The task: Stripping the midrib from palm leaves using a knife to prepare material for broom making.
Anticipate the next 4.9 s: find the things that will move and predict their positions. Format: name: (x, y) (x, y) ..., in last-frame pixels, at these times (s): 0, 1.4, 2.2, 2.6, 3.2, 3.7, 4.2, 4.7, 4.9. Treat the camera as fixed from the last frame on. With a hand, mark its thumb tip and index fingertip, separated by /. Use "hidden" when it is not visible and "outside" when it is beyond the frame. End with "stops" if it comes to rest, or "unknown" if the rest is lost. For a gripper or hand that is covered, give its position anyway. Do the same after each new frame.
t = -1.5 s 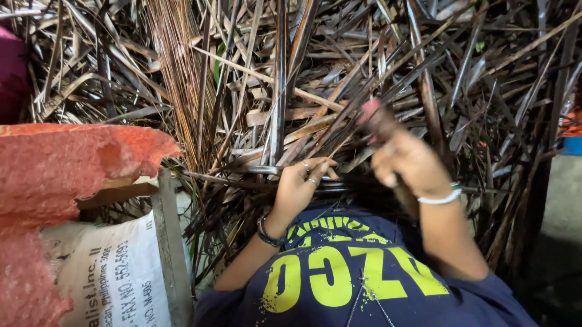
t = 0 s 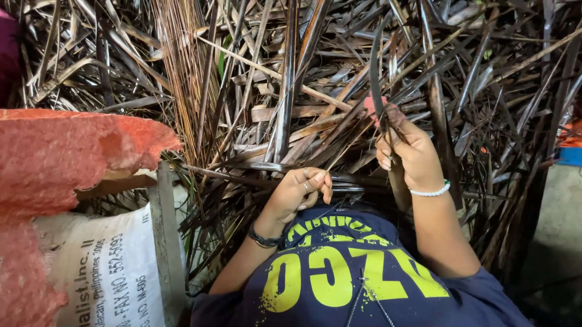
curved knife with wooden handle: (384, 123) (346, 161) (423, 118) (407, 120) stops
thin palm midrib: (387, 111) (391, 103) (294, 129) hidden hidden hidden hidden hidden hidden
long brown palm leaf with midrib: (287, 82) (287, 82) (287, 82) (287, 82) (287, 82) (287, 82) (284, 78) (259, 78) (229, 72)
left hand: (325, 172)/(333, 181) (327, 172)/(333, 169) (215, 153)/(217, 146) (23, 193)/(7, 159) (178, 107)/(178, 103) (288, 150)/(272, 139) (278, 160)/(267, 147) (251, 128)/(256, 115) (241, 114)/(240, 95)
right hand: (387, 130)/(381, 113) (353, 167)/(340, 145) (423, 111)/(419, 109) (403, 122)/(407, 113) (408, 117)/(409, 107) (407, 116)/(409, 103) stops

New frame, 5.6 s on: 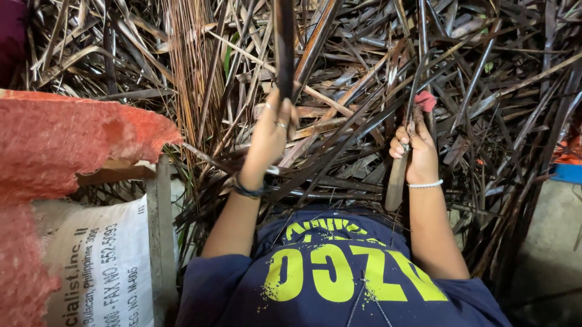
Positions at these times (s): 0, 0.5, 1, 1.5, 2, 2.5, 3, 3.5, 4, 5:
curved knife with wooden handle: (408, 127) (351, 152) (346, 149) (339, 155) (337, 162) (333, 164) (334, 157) (327, 178) (338, 157) (412, 112)
long brown palm leaf with midrib: (285, 50) (416, 52) (464, 57) (456, 87) (455, 103) (386, 78) (449, 127) (449, 118) (403, 80) (421, 99)
left hand: (288, 102)/(294, 89) (333, 148)/(341, 119) (336, 151)/(335, 153) (336, 153)/(343, 156) (339, 159)/(335, 173) (338, 167)/(337, 179) (325, 159)/(335, 162) (324, 184)/(317, 193) (332, 157)/(337, 169) (284, 182)/(289, 186)
right hand: (411, 123)/(411, 108) (362, 158)/(358, 121) (354, 154)/(339, 140) (349, 162)/(333, 152) (352, 174)/(341, 180) (355, 180)/(337, 166) (349, 173)/(335, 173) (355, 194)/(344, 193) (351, 173)/(340, 162) (414, 120)/(408, 119)

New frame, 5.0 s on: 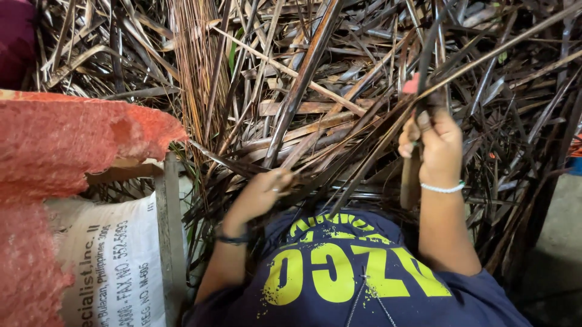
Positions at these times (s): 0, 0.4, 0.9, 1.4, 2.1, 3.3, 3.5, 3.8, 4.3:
curved knife with wooden handle: (419, 104) (414, 92) (396, 114) (455, 97) (534, 121) (473, 104) (481, 109) (403, 124) (350, 147)
long brown palm leaf with midrib: (427, 91) (423, 80) (423, 73) (410, 104) (382, 125) (429, 115) (426, 120) (438, 102) (427, 61)
left hand: (289, 178)/(294, 183) (286, 150)/(290, 137) (315, 160)/(324, 144) (261, 186)/(269, 175) (211, 184)/(213, 177) (277, 167)/(280, 154) (273, 168)/(281, 155) (335, 170)/(339, 157) (341, 147)/(340, 139)
right hand: (421, 113)/(415, 112) (416, 108)/(410, 107) (399, 114)/(392, 110) (456, 100)/(457, 82) (552, 105)/(548, 102) (477, 106)/(466, 114) (491, 106)/(481, 113) (409, 127)/(393, 126) (358, 164)/(344, 129)

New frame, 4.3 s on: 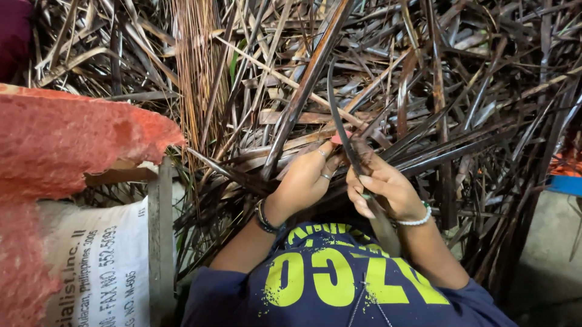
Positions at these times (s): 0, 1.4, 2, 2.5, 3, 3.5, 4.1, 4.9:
curved knife with wooden handle: (353, 159) (351, 165) (377, 148) (415, 125) (332, 173) (344, 165) (336, 178) (337, 176)
long brown palm leaf with midrib: (427, 82) (434, 90) (422, 92) (409, 114) (404, 104) (398, 109) (390, 114) (390, 116)
left hand: (342, 159)/(341, 151) (337, 165)/(341, 153) (310, 182)/(318, 173) (270, 190)/(279, 181) (323, 172)/(324, 156) (314, 177)/(325, 159) (313, 178)/(324, 179) (318, 180)/(327, 177)
right hand: (360, 176)/(348, 142) (358, 173)/(343, 150) (382, 153)/(369, 137) (414, 134)/(417, 101) (339, 181)/(327, 159) (351, 171)/(339, 166) (347, 187)/(327, 164) (347, 184)/(329, 171)

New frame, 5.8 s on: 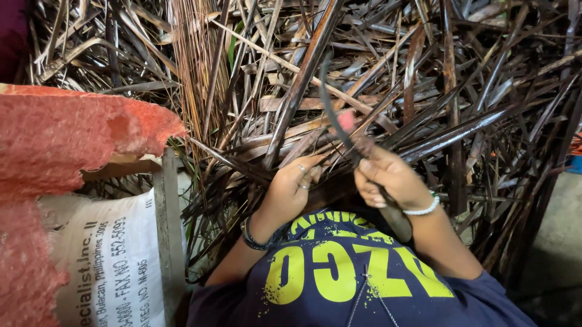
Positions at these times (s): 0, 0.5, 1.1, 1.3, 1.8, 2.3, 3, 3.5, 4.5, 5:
curved knife with wooden handle: (353, 153) (392, 127) (432, 108) (391, 146) (419, 113) (462, 102) (554, 106) (565, 155) (329, 166) (385, 129)
long brown palm leaf with midrib: (396, 100) (399, 104) (409, 108) (412, 104) (413, 99) (401, 110) (392, 126) (389, 155) (416, 88) (413, 92)
left hand: (313, 167)/(324, 157) (291, 183)/(304, 174) (267, 193)/(288, 171) (276, 182)/(289, 164) (260, 194)/(278, 171) (207, 203)/(222, 182) (180, 213)/(192, 194) (182, 202)/(192, 187) (310, 170)/(308, 158) (280, 176)/(286, 166)
right hand: (363, 163)/(349, 140) (398, 137)/(387, 111) (430, 121)/(437, 83) (385, 145)/(377, 111) (418, 124)/(411, 106) (462, 103)/(458, 85) (571, 81)/(554, 119) (578, 111)/(573, 103) (338, 175)/(323, 158) (390, 141)/(379, 117)

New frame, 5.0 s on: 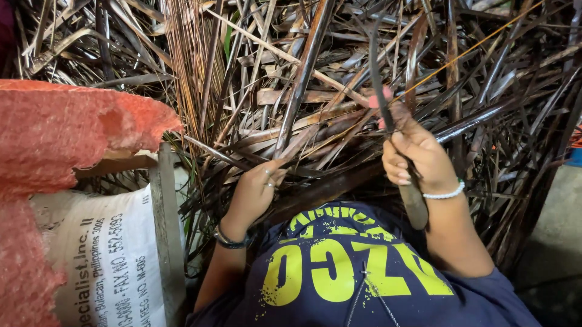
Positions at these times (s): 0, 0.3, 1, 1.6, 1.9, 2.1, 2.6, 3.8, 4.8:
curved knife with wooden handle: (388, 123) (382, 135) (441, 107) (446, 108) (433, 109) (415, 121) (408, 128) (456, 155) (372, 150)
long brown palm leaf with midrib: (418, 84) (416, 82) (409, 98) (396, 103) (405, 106) (419, 102) (424, 105) hidden hidden
left hand: (281, 171)/(286, 161) (282, 169)/(287, 159) (250, 185)/(268, 160) (222, 180)/(235, 162) (271, 177)/(275, 164) (305, 161)/(307, 152) (305, 150)/(307, 150) (166, 157)/(169, 155) (344, 164)/(334, 144)
right hand: (393, 135)/(382, 110) (382, 140)/(370, 112) (438, 117)/(439, 85) (443, 118)/(453, 81) (435, 123)/(442, 90) (421, 133)/(415, 98) (415, 134)/(403, 106) (458, 167)/(441, 121) (383, 162)/(367, 135)

